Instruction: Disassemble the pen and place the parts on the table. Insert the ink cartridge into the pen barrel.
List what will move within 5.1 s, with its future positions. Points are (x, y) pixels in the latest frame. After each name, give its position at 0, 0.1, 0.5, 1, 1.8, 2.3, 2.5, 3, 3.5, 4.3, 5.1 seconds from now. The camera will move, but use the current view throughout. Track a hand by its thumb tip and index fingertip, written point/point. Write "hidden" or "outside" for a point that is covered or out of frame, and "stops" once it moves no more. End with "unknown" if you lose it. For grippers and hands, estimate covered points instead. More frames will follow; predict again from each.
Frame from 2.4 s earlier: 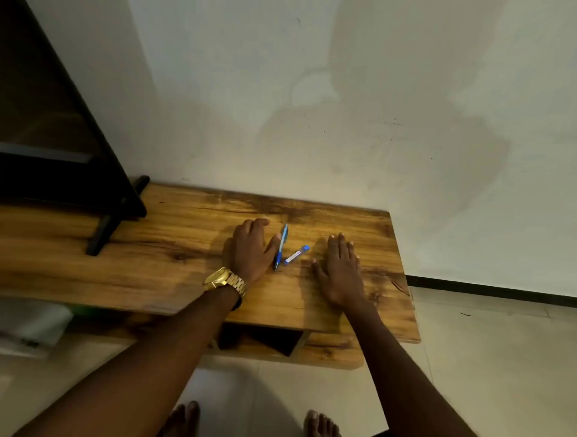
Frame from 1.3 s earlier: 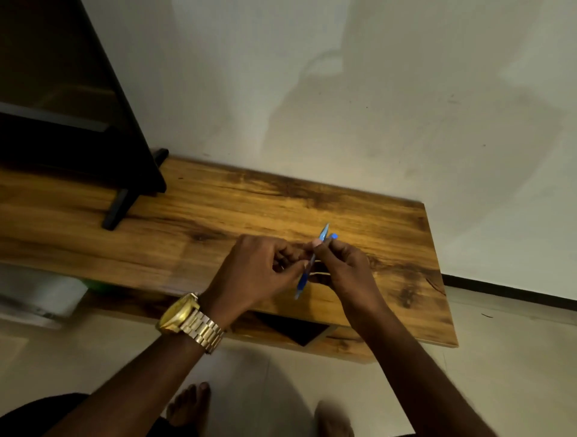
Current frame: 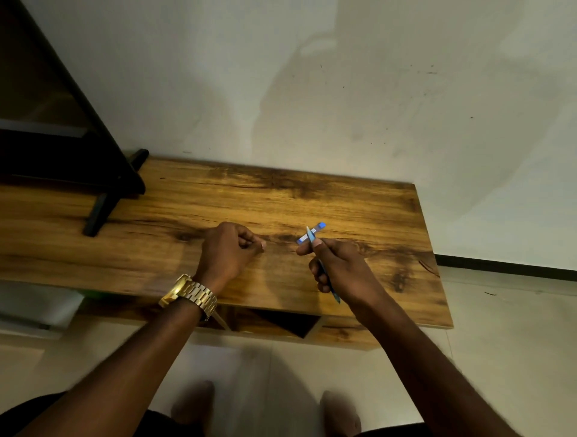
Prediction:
blue mechanical pencil: (323, 265) (324, 265) (304, 269) (302, 268) (322, 261) (277, 270) (270, 270) stops
clear pencil lead case: (309, 234) (309, 234) (309, 234) (309, 234) (309, 234) (309, 234) (311, 235) (315, 235) (322, 233) (289, 232) (316, 220)
blue lead case cap: (321, 225) (321, 225) (321, 225) (321, 225) (321, 225) (321, 225) (321, 225) (318, 228) (314, 231) (283, 226) (238, 249)
tiny white pencil eraser: (307, 228) (308, 228) (288, 233) (257, 206) (246, 236) stops
left hand: (264, 242)/(261, 244) (264, 234)/(262, 236) (281, 233)/(283, 230) (255, 206)/(255, 211) (248, 228)/(239, 232) (230, 257)/(211, 216) (230, 270)/(213, 225) (228, 256)/(215, 231) (231, 244)/(223, 227) (274, 223)/(275, 222) (236, 245)/(231, 247)
right hand: (319, 239)/(301, 254) (320, 238)/(301, 252) (298, 245)/(282, 258) (297, 242)/(281, 254) (321, 244)/(302, 245) (281, 254)/(283, 241) (282, 243)/(291, 237) (306, 237)/(313, 233) (317, 233)/(319, 227) (289, 232)/(289, 226) (315, 219)/(315, 212)

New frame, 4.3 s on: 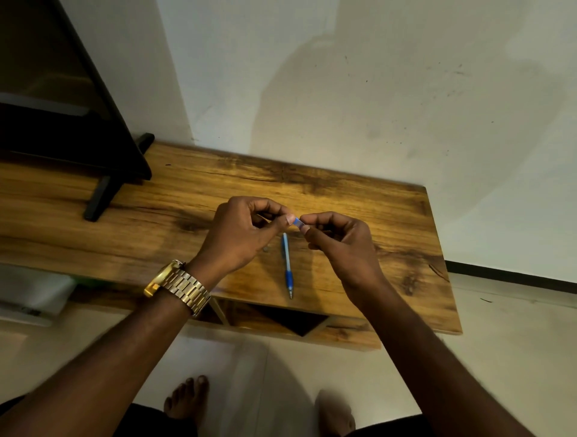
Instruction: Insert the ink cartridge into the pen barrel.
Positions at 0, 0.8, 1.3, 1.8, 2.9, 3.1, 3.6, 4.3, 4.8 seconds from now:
clear pencil lead case: (305, 228) (333, 217) (307, 228) (291, 228) (334, 228) (326, 236) (323, 241) stops
blue lead case cap: (297, 222) (246, 242) hidden hidden hidden hidden hidden hidden hidden
thin pencil lead: hidden hidden hidden hidden (254, 235) (254, 234) (277, 233) (306, 203) (284, 220)
left hand: (289, 218)/(290, 217) (245, 239)/(240, 240) (222, 194)/(297, 192) (224, 196)/(294, 185) (198, 194)/(273, 179) (195, 195)/(272, 179) (223, 194)/(297, 197) (267, 192)/(291, 202) (279, 216)/(280, 216)
right hand: (304, 228)/(304, 221) (331, 216)/(332, 209) (301, 229)/(302, 220) (296, 224)/(300, 212) (332, 225)/(340, 229) (327, 241)/(327, 240) (295, 235)/(290, 222) (311, 215)/(311, 218) (287, 223)/(288, 225)

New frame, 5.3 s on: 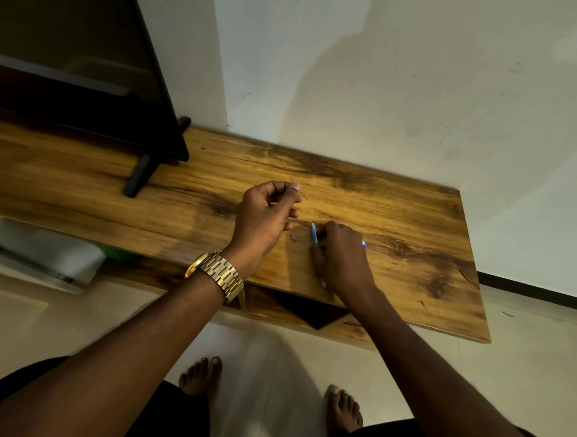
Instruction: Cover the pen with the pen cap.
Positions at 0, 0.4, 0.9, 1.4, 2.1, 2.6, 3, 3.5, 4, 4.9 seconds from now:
blue mechanical pencil: (317, 255) (350, 226) (357, 231) (353, 230) (357, 229) (391, 218) (400, 220) (348, 230) (352, 228) (358, 230)
tiny white pencil eraser: hidden hidden hidden hidden hidden hidden hidden (323, 199) (328, 196) (335, 205)
thin pencil lead: (303, 195) (318, 191) (326, 197) hidden hidden hidden hidden hidden hidden hidden
left hand: (296, 186)/(300, 195) (306, 184)/(313, 188) (316, 190)/(320, 190) (321, 195)/(322, 195) (309, 201)/(310, 190) (288, 212)/(287, 211) (303, 204)/(299, 208) (320, 191)/(321, 190) (322, 194)/(323, 191) (329, 209)/(333, 197)
right hand: (314, 242)/(318, 230) (348, 223)/(340, 207) (342, 223)/(339, 211) (344, 223)/(339, 211) (352, 216)/(346, 209) (378, 204)/(374, 196) (381, 206)/(378, 199) (339, 219)/(336, 212) (347, 216)/(342, 211) (347, 222)/(344, 219)

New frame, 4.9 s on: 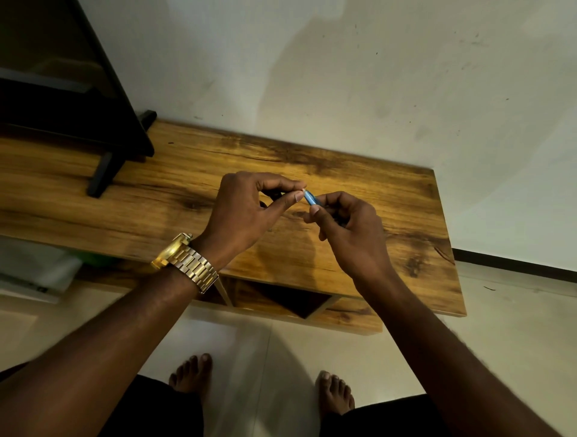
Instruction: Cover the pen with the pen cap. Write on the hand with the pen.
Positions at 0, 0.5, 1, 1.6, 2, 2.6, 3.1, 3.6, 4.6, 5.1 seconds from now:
blue mechanical pencil: (319, 212) (334, 199) (340, 197) (321, 201) (324, 202) (328, 211) (317, 207) (315, 209) (303, 231) (303, 231)
blue lead case cap: hidden hidden hidden hidden hidden hidden hidden hidden (249, 220) (261, 193)
translucent pencil end cap: (267, 227) (266, 227) (278, 207) (296, 177) (298, 179) (301, 195) (297, 186) (299, 183) (293, 200) (293, 200)
tiny white pencil eraser: (304, 190) (322, 172) (328, 171) (301, 182) (303, 181) hidden hidden hidden hidden hidden
left hand: (297, 195)/(301, 182) (270, 221)/(268, 216) (278, 212)/(270, 210) (287, 177)/(292, 168) (290, 178)/(291, 172) (292, 192)/(297, 183) (291, 185)/(291, 175) (287, 180)/(292, 172) (251, 225)/(248, 221) (264, 198)/(260, 193)
right hand: (317, 206)/(315, 204) (334, 191)/(331, 190) (341, 190)/(336, 188) (316, 199)/(315, 193) (319, 198)/(319, 192) (316, 206)/(315, 202) (313, 202)/(309, 200) (314, 204)/(308, 197) (322, 208)/(328, 202) (333, 210)/(339, 215)

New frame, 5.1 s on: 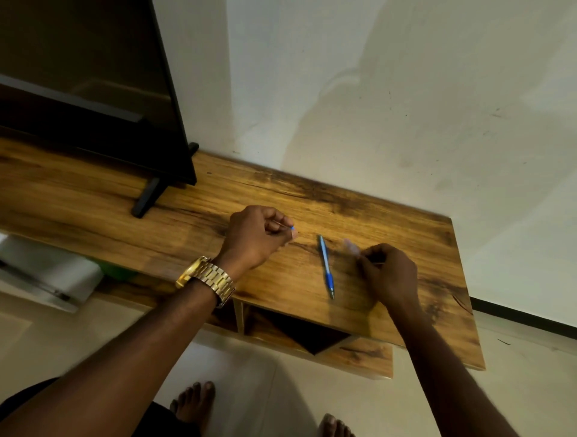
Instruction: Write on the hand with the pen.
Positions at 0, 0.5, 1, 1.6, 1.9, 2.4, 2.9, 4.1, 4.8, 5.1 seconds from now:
blue mechanical pencil: (326, 267) (326, 267) (326, 267) (326, 267) (326, 267) (326, 267) (326, 267) (326, 267) (307, 241) (292, 211)
clear pencil lead case: (355, 250) (332, 240) (331, 239) (331, 242) (333, 243) (333, 244) (333, 243) (350, 258) stops
blue lead case cap: (292, 229) (317, 228) (317, 231) (317, 235) (317, 237) (323, 231) (328, 226) (344, 243) stops
translucent pencil end cap: (320, 237) (320, 237) (320, 237) (320, 237) (320, 237) (320, 237) (320, 237) (320, 237) (298, 199) (274, 173)
left hand: (295, 234)/(291, 228) (317, 225)/(316, 218) (313, 228)/(314, 224) (312, 234)/(313, 232) (314, 237)/(314, 235) (319, 237)/(319, 233) (319, 226)/(319, 216) (317, 249)/(292, 233) (299, 227)/(310, 234) (262, 177)/(292, 213)
right hand: (357, 250)/(361, 255) (344, 246)/(344, 240) (344, 245)/(342, 241) (344, 249)/(343, 243) (346, 251)/(343, 245) (343, 252)/(341, 247) (342, 254)/(341, 248) (376, 266)/(391, 242) (392, 256)/(400, 239) (313, 289)/(318, 252)

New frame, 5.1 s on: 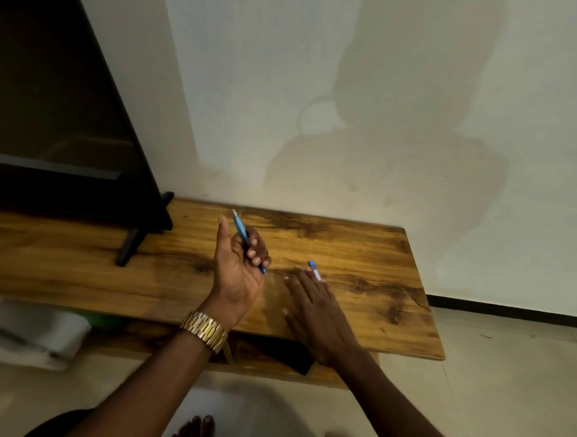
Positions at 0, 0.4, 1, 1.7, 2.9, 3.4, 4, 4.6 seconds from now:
blue mechanical pencil: (249, 242) (236, 247) (239, 251) (247, 261) (248, 261) (249, 261) (251, 261) (255, 264)
translucent pencil end cap: (234, 213) (206, 227) (215, 224) (226, 232) (230, 231) (230, 229) (232, 232) (236, 235)
left hand: (224, 218)/(251, 244) (206, 220)/(228, 254) (213, 219)/(229, 257) (225, 226)/(238, 264) (227, 224)/(238, 262) (227, 223)/(238, 262) (228, 222)/(239, 264) (232, 223)/(244, 266)
right hand: (284, 308)/(286, 275) (269, 314)/(273, 278) stops

